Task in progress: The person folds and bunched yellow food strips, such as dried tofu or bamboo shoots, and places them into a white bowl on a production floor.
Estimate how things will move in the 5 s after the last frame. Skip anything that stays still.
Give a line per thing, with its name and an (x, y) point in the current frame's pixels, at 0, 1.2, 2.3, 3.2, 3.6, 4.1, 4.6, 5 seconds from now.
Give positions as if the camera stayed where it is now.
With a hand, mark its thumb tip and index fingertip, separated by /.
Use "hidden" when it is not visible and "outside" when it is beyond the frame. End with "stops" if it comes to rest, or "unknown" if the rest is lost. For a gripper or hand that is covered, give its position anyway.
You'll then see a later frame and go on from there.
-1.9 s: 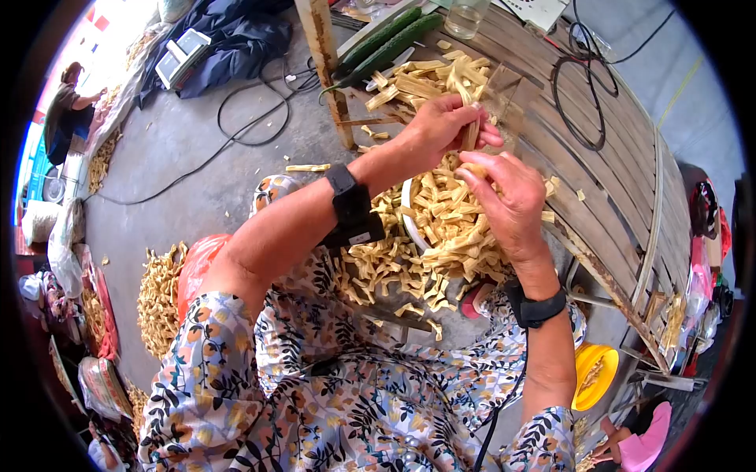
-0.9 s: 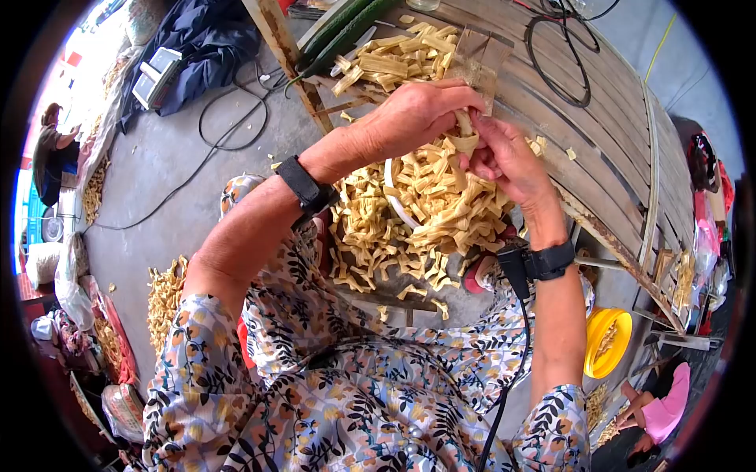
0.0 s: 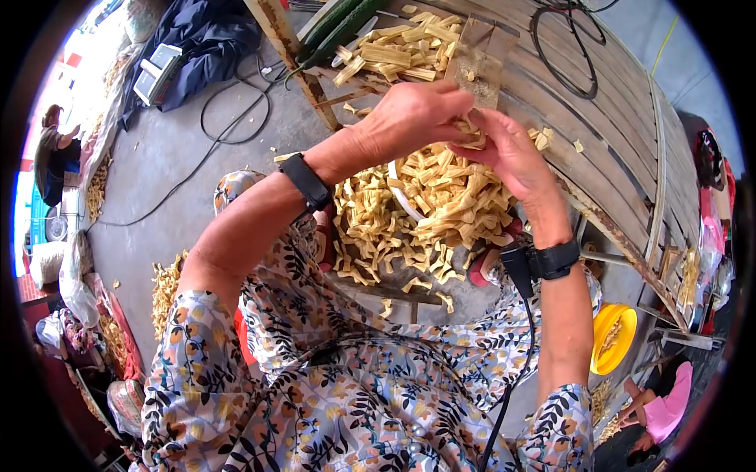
yellow tofu skin strip: (470, 130) (440, 98) (442, 96) (462, 33) (465, 31) (445, 25) (490, 50) (510, 55)
left hand: (457, 131)/(458, 112) (452, 94)/(454, 106) (448, 97)/(449, 107) (466, 33)/(471, 39) (470, 32)/(472, 35) (453, 23)/(462, 34) (468, 41)/(474, 41) (466, 40)/(470, 40)
right hand: (484, 111)/(457, 111) (468, 134)/(464, 138) (473, 136)/(478, 147) (514, 51)/(513, 49) (509, 47)/(509, 44) (527, 59)/(517, 62) (519, 56)/(505, 54) (512, 56)/(515, 52)

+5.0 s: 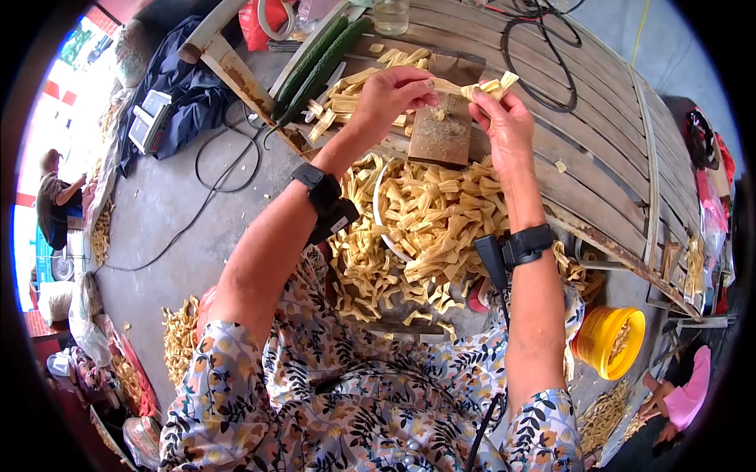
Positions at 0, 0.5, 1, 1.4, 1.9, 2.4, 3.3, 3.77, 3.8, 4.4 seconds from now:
yellow tofu skin strip: (475, 90) (483, 88) (483, 98) (487, 137) hidden hidden hidden hidden hidden hidden
yellow tofu skin strip: hidden hidden hidden hidden hidden hidden (352, 235) (360, 266) (363, 266) (410, 273)
left hand: (429, 83)/(434, 80) (442, 83)/(443, 85) (440, 92)/(438, 92) (383, 65)/(377, 66) (362, 191)/(360, 199) (345, 224)/(345, 218) (337, 203)/(342, 201) (362, 274)/(369, 253) (371, 283)/(377, 267) (402, 295)/(412, 274)
right hand: (477, 91)/(481, 85) (485, 88)/(489, 84) (474, 103)/(483, 100) (489, 136)/(489, 131) (392, 259)/(395, 255) (385, 309)/(393, 298) (349, 263)/(347, 246) (370, 277)/(370, 279) (364, 280)/(365, 281) (403, 285)/(413, 294)

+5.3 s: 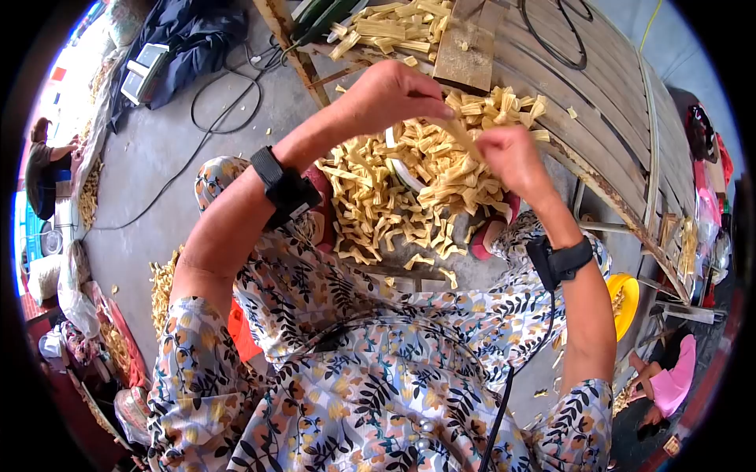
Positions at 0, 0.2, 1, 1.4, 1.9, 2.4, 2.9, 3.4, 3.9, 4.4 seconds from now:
yellow tofu skin strip: (461, 135) (493, 114) (471, 96) (460, 97) (470, 88) (483, 93) (488, 77) (494, 45) (503, 20) (488, 27)
left hand: (444, 114)/(434, 115) (455, 103)/(459, 116) (458, 78)/(459, 83) (465, 101)/(456, 89) (465, 93)/(461, 97) (458, 104)/(458, 117) (457, 83)/(459, 102) (459, 46)/(460, 63) (462, 12)/(458, 16) (455, 17)/(448, 19)
right hand: (469, 150)/(472, 150) (475, 128)/(452, 127) (460, 98)/(462, 95) (456, 107)/(454, 99) (473, 90)/(472, 84) (492, 81)/(487, 79) (487, 76)/(477, 76) (497, 40)/(484, 42) (518, 18)/(507, 18) (499, 26)/(491, 29)

